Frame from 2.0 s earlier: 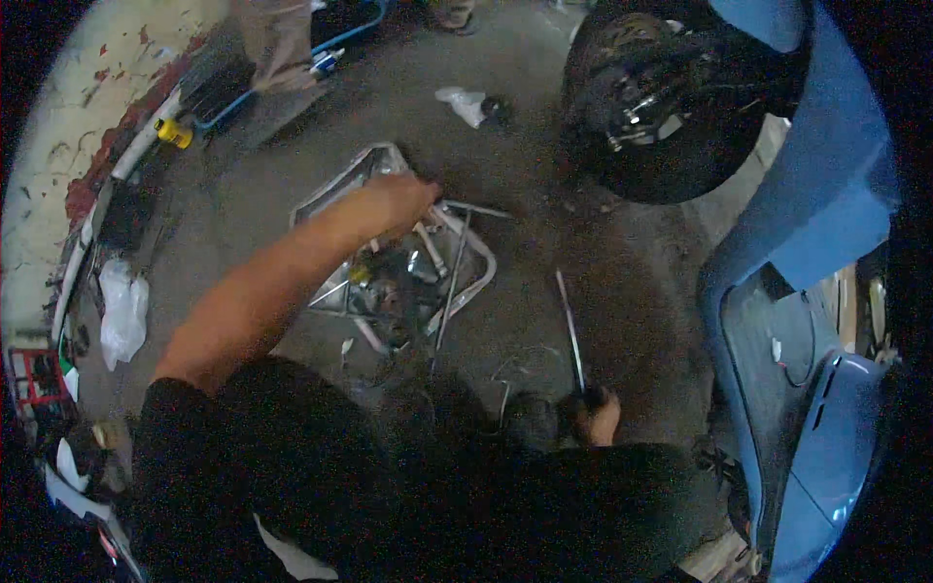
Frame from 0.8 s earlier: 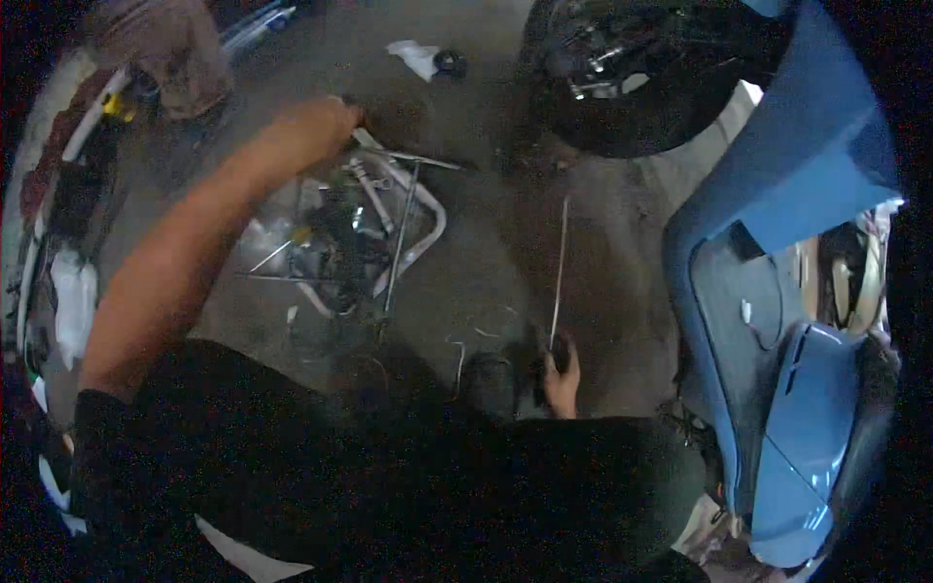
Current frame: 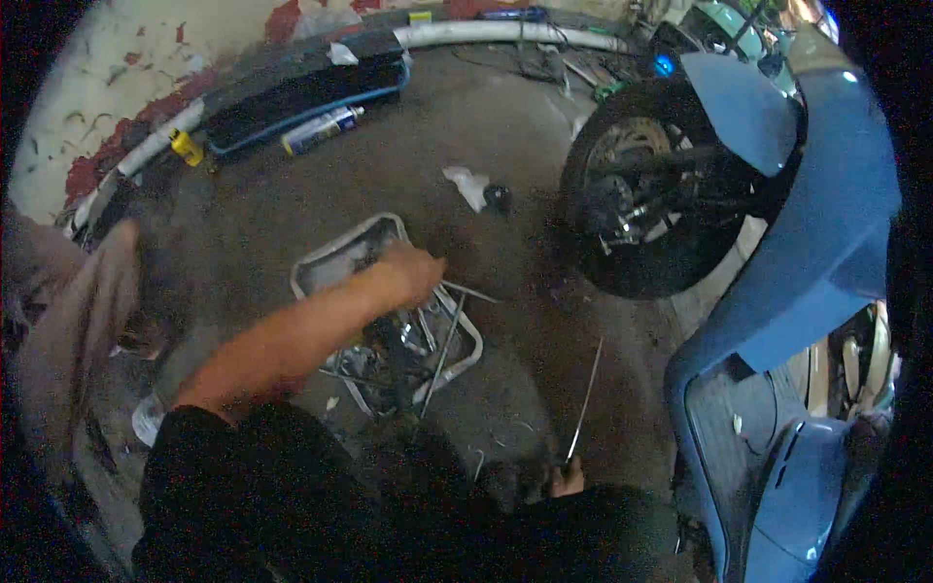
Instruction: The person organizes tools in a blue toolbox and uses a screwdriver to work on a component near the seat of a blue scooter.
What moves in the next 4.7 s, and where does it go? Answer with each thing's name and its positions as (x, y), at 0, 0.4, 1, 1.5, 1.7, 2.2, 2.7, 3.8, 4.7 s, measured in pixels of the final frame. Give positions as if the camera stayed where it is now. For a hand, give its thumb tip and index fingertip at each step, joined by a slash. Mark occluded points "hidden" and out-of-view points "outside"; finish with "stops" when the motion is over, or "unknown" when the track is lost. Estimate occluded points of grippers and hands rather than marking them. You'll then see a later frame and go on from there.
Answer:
long green-handled screwdriver: (585, 415) (589, 409) hidden hidden hidden hidden (709, 516) (403, 137) outside
left hand: (433, 281)/(434, 271) (433, 295)/(435, 285) (301, 459)/(294, 455) outside outside (217, 536)/(213, 521) (90, 262)/(100, 274) outside (774, 96)/(771, 101)
right hand: (557, 470)/(576, 456) (564, 462)/(580, 453) (676, 518)/(662, 525) (720, 575)/outside outside outside (736, 536)/(718, 537) (394, 104)/(370, 146) outside

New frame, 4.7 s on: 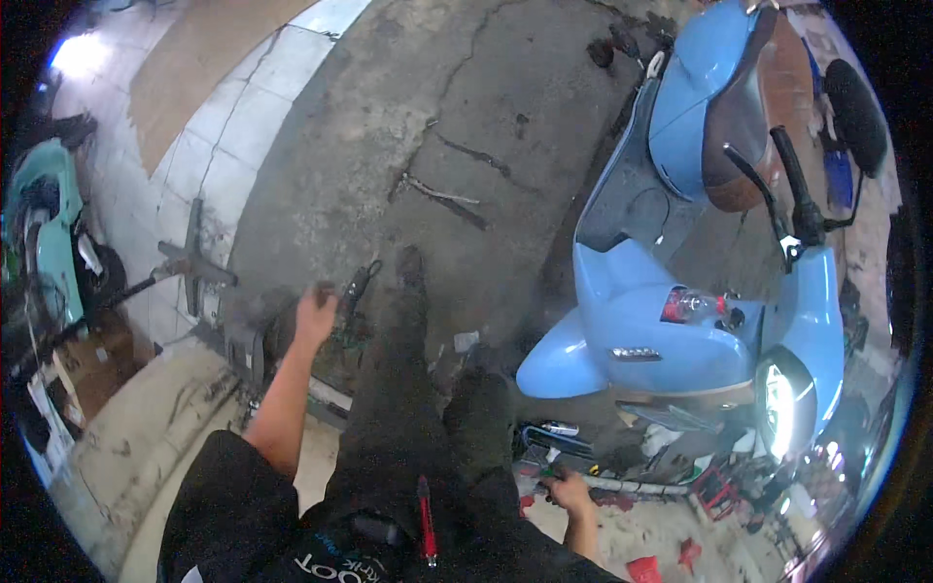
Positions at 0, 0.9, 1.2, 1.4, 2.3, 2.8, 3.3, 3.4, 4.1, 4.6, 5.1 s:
long green-handled screwdriver: (545, 469) (500, 276) (490, 283) (484, 289) (498, 268) (514, 297) (517, 361) (518, 387) (583, 488) (622, 548) (603, 548)
left hand: (334, 305)/(328, 295) (452, 335)/(444, 324) (461, 333)/(452, 324) (462, 334)/(452, 325) (461, 339)/(451, 326) (402, 255)/(398, 246) unknown
right hand: (545, 476)/(550, 469) (497, 289)/(506, 294) (477, 300)/(486, 303) (477, 307)/(484, 310) (493, 278)/(505, 280) (504, 305)/(515, 303) (521, 390)/(526, 385) (517, 412)/(520, 409) (549, 448)/(553, 444) outside/(581, 580) outside/(570, 582)

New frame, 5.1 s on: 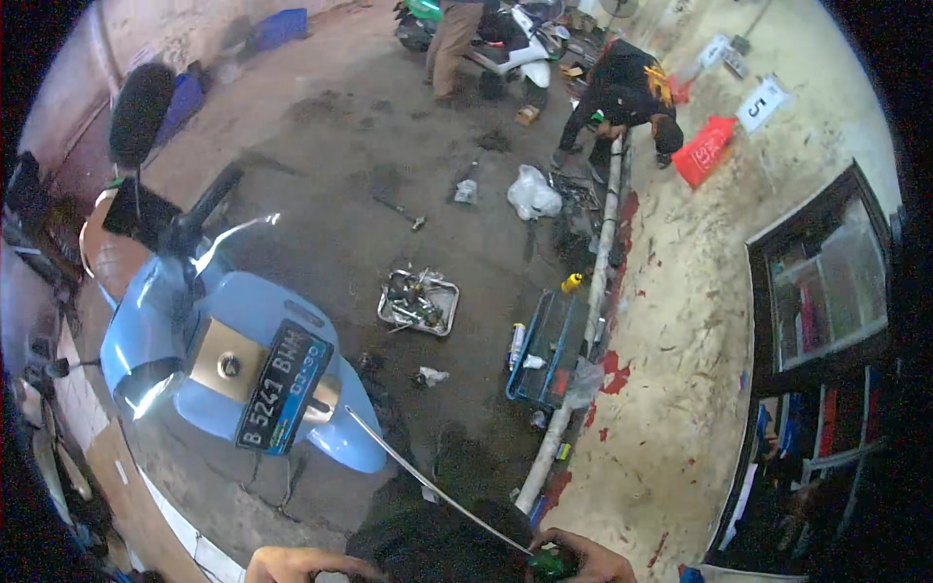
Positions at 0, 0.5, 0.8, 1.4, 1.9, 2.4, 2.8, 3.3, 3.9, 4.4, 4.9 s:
long green-handled screwdriver: (459, 506) (552, 389) (619, 408) (512, 348) (504, 362) (485, 380) (502, 362) (471, 344) (484, 331) (500, 347) (514, 356)
small white plastic packet: (534, 361) (534, 361) (534, 361) (534, 361) (534, 361) (534, 361) (480, 380) (485, 315) (276, 326) stops
left hand: outside/(374, 578) (455, 456)/(472, 434) (439, 400)/(419, 390) (528, 356)/(523, 364) (514, 374)/(509, 378) (500, 391)/(493, 392) (507, 370)/(497, 372) (485, 355)/(469, 359) (503, 351)/(492, 354) (513, 364)/(500, 363) (524, 371)/(510, 370)
right hand: outside/(532, 544) (596, 459)/(595, 437) (622, 420)/(628, 421) (523, 383)/(533, 386) (529, 375)/(539, 364) (510, 405)/(515, 402) (472, 394)/(483, 384) (490, 316)/(492, 318) (364, 307)/(361, 306) (533, 322)/(541, 323) (533, 383)/(555, 386)

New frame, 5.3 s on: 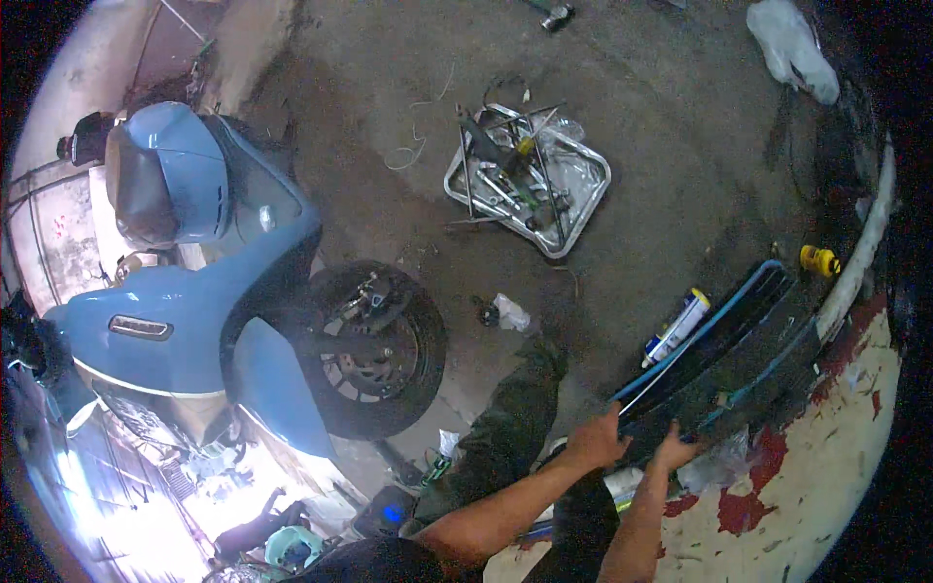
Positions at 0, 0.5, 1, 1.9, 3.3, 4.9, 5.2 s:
long green-handled screwdriver: (639, 395) (635, 404) (632, 408) (699, 419) (704, 414) (755, 423) (713, 461)
blue metal toolbox: (717, 372) (719, 371) (720, 368) (702, 390) (700, 386) (744, 363) (720, 377)
left hand: (626, 438)/(613, 406) (621, 445)/(608, 415) (618, 448)/(607, 420) (663, 451)/(661, 435) (666, 432)/(669, 419) (664, 428)/(681, 407) (666, 429)/(707, 393)
right hand: (678, 417)/(708, 428) (687, 432)/(682, 429) (689, 428)/(677, 423) (621, 454)/(633, 449) (613, 471)/(623, 461) (708, 452)/(721, 444) (704, 452)/(704, 450)

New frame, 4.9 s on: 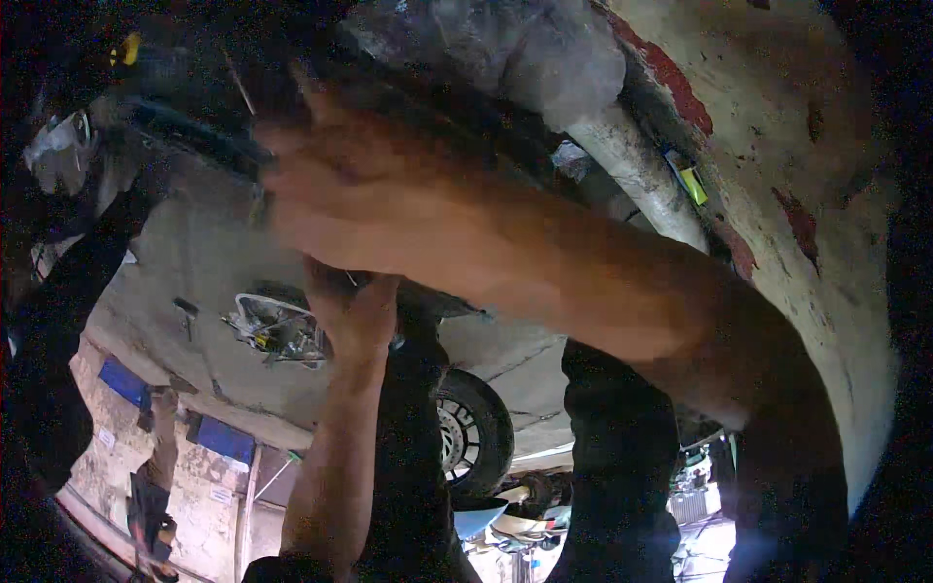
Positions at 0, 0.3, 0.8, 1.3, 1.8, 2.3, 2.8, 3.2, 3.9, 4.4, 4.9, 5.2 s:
long green-handled screwdriver: (248, 105) (346, 211) (392, 163) (603, 90) (519, 226) (465, 190) (425, 238) stops
blue metal toolbox: (248, 138) (288, 170) (348, 180) (338, 194) stops
small brass padlock: (259, 208) (259, 208) (259, 208) (259, 208) (259, 208) (259, 208) (259, 208) (259, 208) (266, 197) (263, 170) (263, 196) (266, 199)
small key: hidden hidden hidden hidden hidden (411, 348) (353, 324) (312, 267) (280, 205) (269, 171) (266, 184) (264, 192)
left hand: (393, 253)/(350, 232) (391, 254)/(284, 241) (405, 261)/(292, 258) (452, 278)/(443, 270) (511, 281)/(505, 275) (411, 366)/(410, 355) (341, 331)/(332, 305) (309, 278)/(314, 269) (281, 216)/(271, 208) (270, 175)/(264, 166) (262, 182)/(258, 173) (266, 206)/(258, 197)
right hand: (348, 215)/(313, 195) (376, 192)/(383, 178) (562, 171)/(566, 141) (660, 218)/(658, 202) (588, 287)/(594, 274) (503, 247)/(528, 215) (345, 323)/(343, 290) (320, 293)/(334, 273) (297, 175)/(272, 144) (293, 155)/(254, 129) (288, 177)/(253, 157) (291, 176)/(258, 168)

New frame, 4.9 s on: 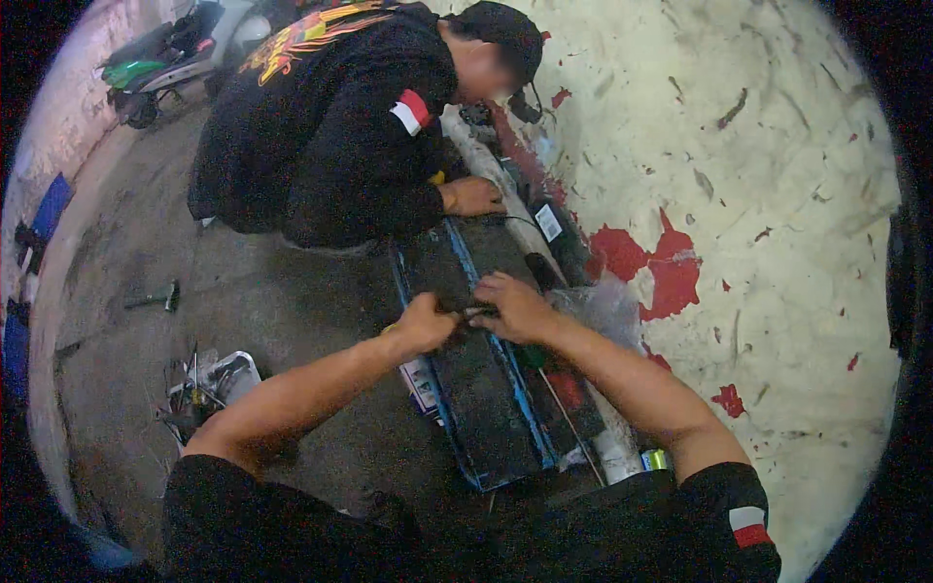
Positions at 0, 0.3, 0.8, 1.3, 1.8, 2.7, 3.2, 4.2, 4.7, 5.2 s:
left hand: (459, 312)/(452, 309) (452, 321)/(450, 314) (449, 327)/(441, 316) (436, 341)/(444, 319) (454, 321)/(447, 317) (464, 329)/(455, 319) (460, 328)/(448, 312) (472, 325)/(459, 322) (471, 309)/(470, 283) (463, 316)/(474, 290)
right hand: (478, 323)/(478, 297) (476, 326)/(470, 303) (470, 324)/(467, 302) (468, 327)/(467, 301) (470, 331)/(469, 306) (488, 319)/(488, 303) (481, 317)/(478, 297) (493, 311)/(489, 297) stops

